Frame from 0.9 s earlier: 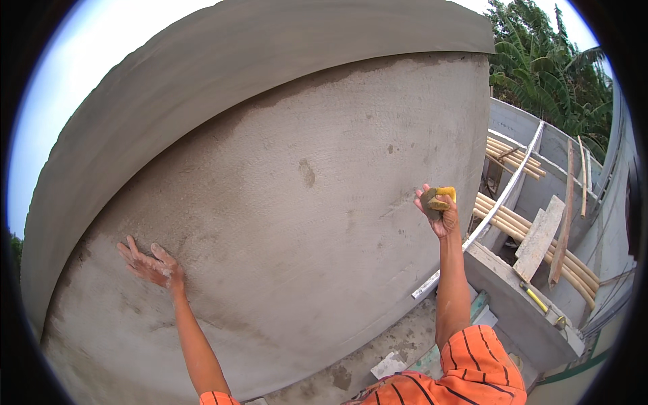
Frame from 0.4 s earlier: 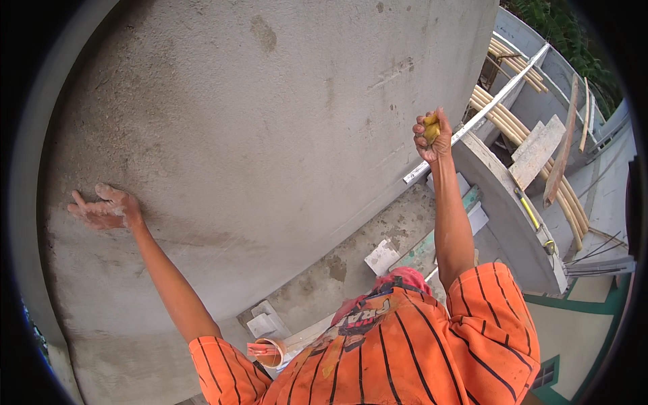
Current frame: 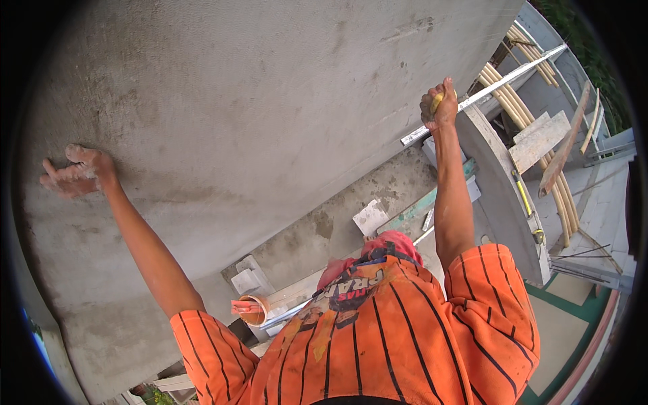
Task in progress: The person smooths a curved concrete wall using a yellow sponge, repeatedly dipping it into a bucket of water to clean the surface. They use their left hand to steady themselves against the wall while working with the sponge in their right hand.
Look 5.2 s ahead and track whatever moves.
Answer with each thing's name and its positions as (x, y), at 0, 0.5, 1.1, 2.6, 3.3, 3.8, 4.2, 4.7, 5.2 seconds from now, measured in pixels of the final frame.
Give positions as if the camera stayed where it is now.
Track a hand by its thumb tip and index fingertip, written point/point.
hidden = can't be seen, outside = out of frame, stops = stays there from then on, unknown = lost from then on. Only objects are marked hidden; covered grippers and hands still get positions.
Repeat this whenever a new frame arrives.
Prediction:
right hand: (449, 76)/(440, 89) (433, 81)/(427, 93) unknown

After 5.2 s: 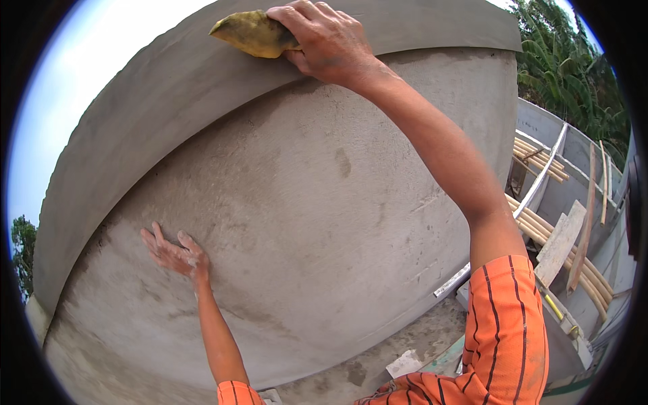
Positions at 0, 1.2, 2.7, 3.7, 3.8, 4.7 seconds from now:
yellow sponge: (257, 33) (435, 3) (87, 253) (427, 331) (398, 330) (270, 374)
left hand: (179, 231)/(153, 223) (187, 226)/(160, 216) (193, 222)/(162, 214) (319, 350)/(310, 344) (328, 375)/(324, 373) outside
right hand: (286, 38)/(270, 16) (425, 5)/(451, 0) (102, 249)/(90, 240) (426, 322)/(420, 325) (399, 321)/(392, 326) (261, 363)/(264, 372)

